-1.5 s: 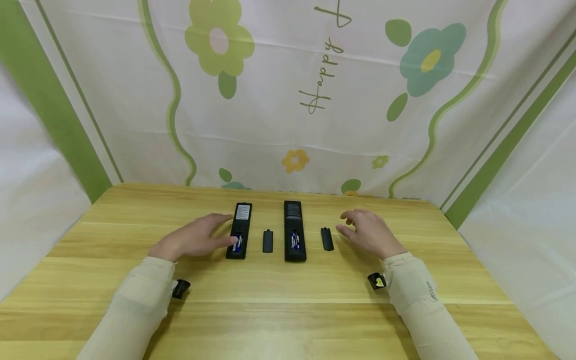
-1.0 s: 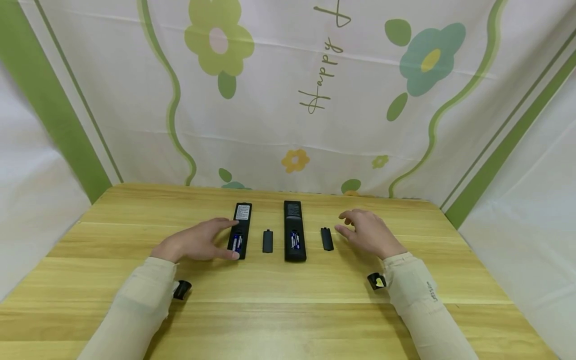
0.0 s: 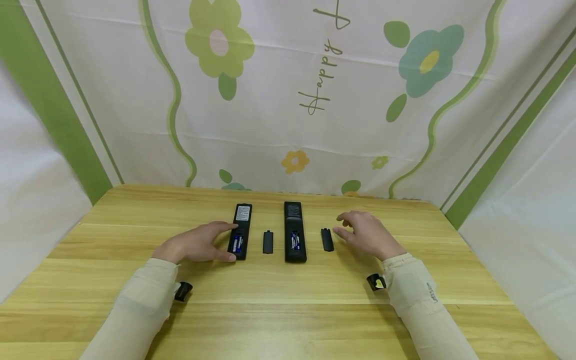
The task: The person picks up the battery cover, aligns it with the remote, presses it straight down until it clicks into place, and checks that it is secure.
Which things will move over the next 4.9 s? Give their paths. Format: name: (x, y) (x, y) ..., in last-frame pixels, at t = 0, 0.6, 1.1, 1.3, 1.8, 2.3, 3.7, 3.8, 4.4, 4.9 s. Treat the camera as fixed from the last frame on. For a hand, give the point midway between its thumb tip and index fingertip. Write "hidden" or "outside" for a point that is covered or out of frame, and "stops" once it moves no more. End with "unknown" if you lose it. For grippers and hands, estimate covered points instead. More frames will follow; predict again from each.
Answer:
right hand: (336, 228) (331, 229) (325, 229) (319, 229) (293, 232) (275, 235) (258, 242) (258, 244) (256, 246) (254, 247)

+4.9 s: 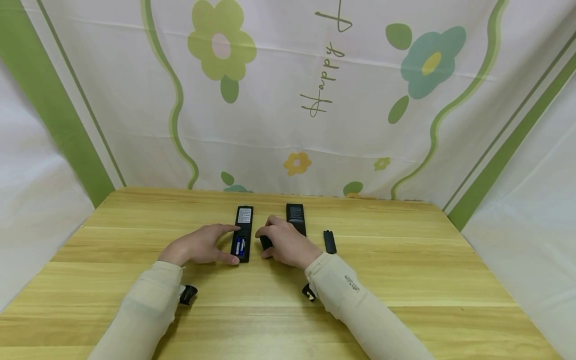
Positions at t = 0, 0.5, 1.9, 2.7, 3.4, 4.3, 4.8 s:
black battery cover: (265, 243) (265, 243) (249, 242) (241, 243) stops
right hand: (256, 249) (257, 247) (246, 236) (240, 235) stops

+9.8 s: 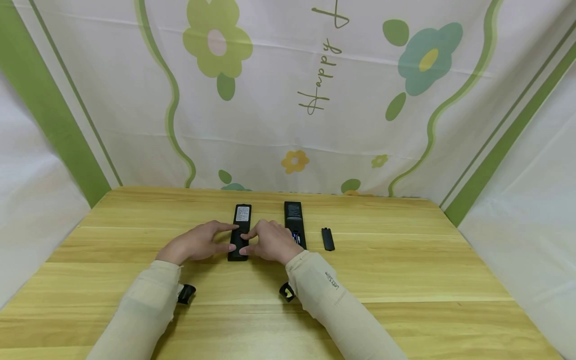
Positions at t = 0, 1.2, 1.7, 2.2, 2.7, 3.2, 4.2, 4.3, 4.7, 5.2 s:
left hand: (235, 238) (235, 237) (231, 227) (237, 224) (247, 224) (261, 232) (290, 238) stops
right hand: (238, 247) (237, 246) (258, 242) (279, 233) (299, 225) (312, 227) (317, 229) (318, 229) (320, 231) (322, 235)

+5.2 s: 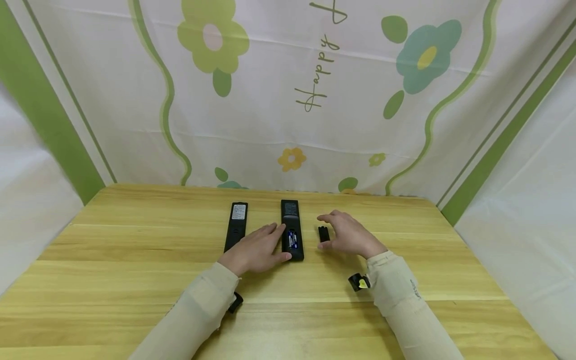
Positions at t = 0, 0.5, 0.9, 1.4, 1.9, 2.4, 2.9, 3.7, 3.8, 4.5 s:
black battery cover: (324, 236) (324, 236) (324, 237) (323, 237) (324, 236) (324, 235) (324, 234) (319, 229) (320, 228) (320, 224)
right hand: (318, 234) (321, 236) (322, 238) (321, 239) (322, 238) (322, 235) (323, 228) (318, 223) (318, 222) (319, 218)

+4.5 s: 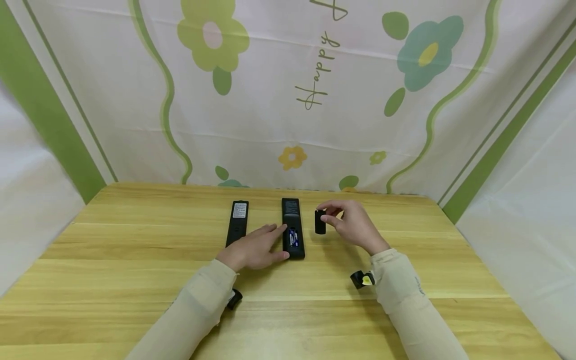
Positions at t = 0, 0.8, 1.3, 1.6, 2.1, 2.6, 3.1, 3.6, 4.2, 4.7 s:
black battery cover: (320, 222) (312, 220) (307, 218) (308, 217) (306, 219) (301, 223) (297, 226) (295, 229) stops
right hand: (319, 216) (311, 213) (307, 211) (307, 210) (307, 211) (302, 215) (299, 218) (297, 221) stops

